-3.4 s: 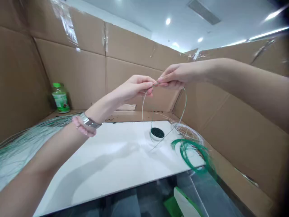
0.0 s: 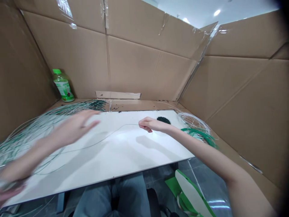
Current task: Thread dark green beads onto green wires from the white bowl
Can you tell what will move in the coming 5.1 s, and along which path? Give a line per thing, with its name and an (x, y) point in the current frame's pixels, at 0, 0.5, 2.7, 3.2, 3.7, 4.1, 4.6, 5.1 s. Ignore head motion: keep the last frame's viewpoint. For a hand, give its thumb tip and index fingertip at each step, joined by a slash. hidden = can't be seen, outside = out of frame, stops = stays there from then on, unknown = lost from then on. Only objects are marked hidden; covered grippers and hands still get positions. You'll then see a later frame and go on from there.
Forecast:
thin green wire: (104, 139) (130, 131) (98, 124) (97, 134) (100, 120) (112, 118) (75, 167) (98, 166)
left hand: (111, 123)/(112, 118) (127, 127)/(122, 135) (96, 123)/(88, 131) (99, 119)/(95, 122) (103, 120)/(98, 126) (104, 122)/(100, 129) (114, 129)/(116, 134) (117, 135)/(119, 132)
right hand: (138, 124)/(146, 127) (135, 130)/(136, 139) unknown

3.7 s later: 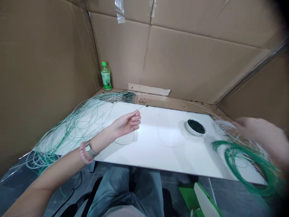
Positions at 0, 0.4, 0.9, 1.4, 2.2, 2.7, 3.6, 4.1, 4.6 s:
thin green wire: (137, 111) (148, 111) (115, 146) (132, 151) (130, 160) (134, 154) (148, 123) (130, 123) (131, 150)
left hand: (138, 111)/(135, 116) (139, 113)/(136, 119) (147, 121)/(147, 127) (151, 129)/(152, 126) (144, 118)/(146, 126) (147, 121)/(146, 131) (129, 115)/(124, 125) (90, 110)/(82, 116) unknown

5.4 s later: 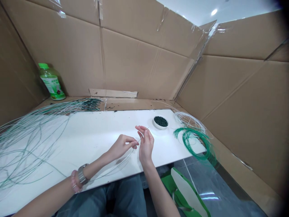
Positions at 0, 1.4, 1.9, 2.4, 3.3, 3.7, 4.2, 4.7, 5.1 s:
thin green wire: (115, 168) (117, 170) (117, 171) (118, 171) (103, 170) (97, 158) (100, 152) stops
left hand: (137, 142)/(136, 149) (137, 142)/(138, 146) (137, 141)/(139, 143) (137, 142)/(138, 145) (129, 133)/(125, 139) (118, 129)/(116, 134) stops
right hand: (146, 129)/(141, 128) (142, 132)/(135, 130) (140, 133)/(134, 131) (141, 133)/(135, 130) (152, 121)/(151, 122) (156, 120)/(157, 118) (155, 120)/(156, 118) (138, 120)/(139, 119) (139, 122)/(140, 121)

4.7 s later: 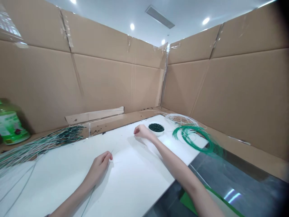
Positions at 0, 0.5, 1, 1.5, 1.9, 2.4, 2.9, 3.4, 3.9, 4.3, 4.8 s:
thin green wire: (90, 196) (90, 196) (90, 197) (89, 199) (89, 199) (89, 200) stops
right hand: (132, 134)/(133, 133) (135, 137)/(135, 136) (135, 137)/(135, 135) (135, 136)/(135, 135) (135, 136)/(135, 135) (135, 136)/(136, 134) (135, 135)/(136, 134) (153, 128)/(154, 126) (147, 126)/(147, 125) (136, 134)/(136, 133) (137, 134)/(137, 133)

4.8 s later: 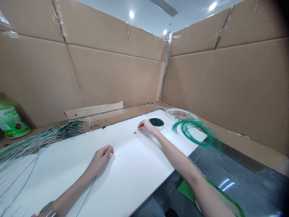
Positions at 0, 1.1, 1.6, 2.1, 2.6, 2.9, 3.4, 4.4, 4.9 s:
right hand: (137, 128)/(137, 127) (136, 129)/(136, 128) (136, 129)/(136, 128) (137, 129)/(137, 128) (137, 129)/(138, 127) (137, 127)/(139, 126) (152, 124)/(153, 122) (135, 129)/(136, 127) (137, 128)/(137, 127)

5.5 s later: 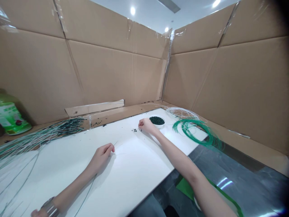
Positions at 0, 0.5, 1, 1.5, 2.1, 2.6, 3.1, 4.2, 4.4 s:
thin green wire: (91, 188) (91, 188) (92, 186) (92, 185) (93, 182) (91, 186) (98, 185) (125, 160) (123, 159)
left hand: (114, 146)/(112, 153) (114, 146)/(112, 154) (114, 146)/(112, 154) (114, 146)/(112, 154) (114, 145)/(112, 153) (114, 143)/(113, 151) (118, 144)/(116, 153) (135, 129)/(134, 128) (133, 126)/(134, 127)
right hand: (137, 127)/(138, 125) (137, 127)/(138, 125) (137, 128)/(138, 126) (137, 127)/(137, 126) (150, 117)/(151, 115) (120, 136)/(118, 139) (118, 138)/(117, 138) (138, 117)/(137, 118) (135, 119)/(135, 120)

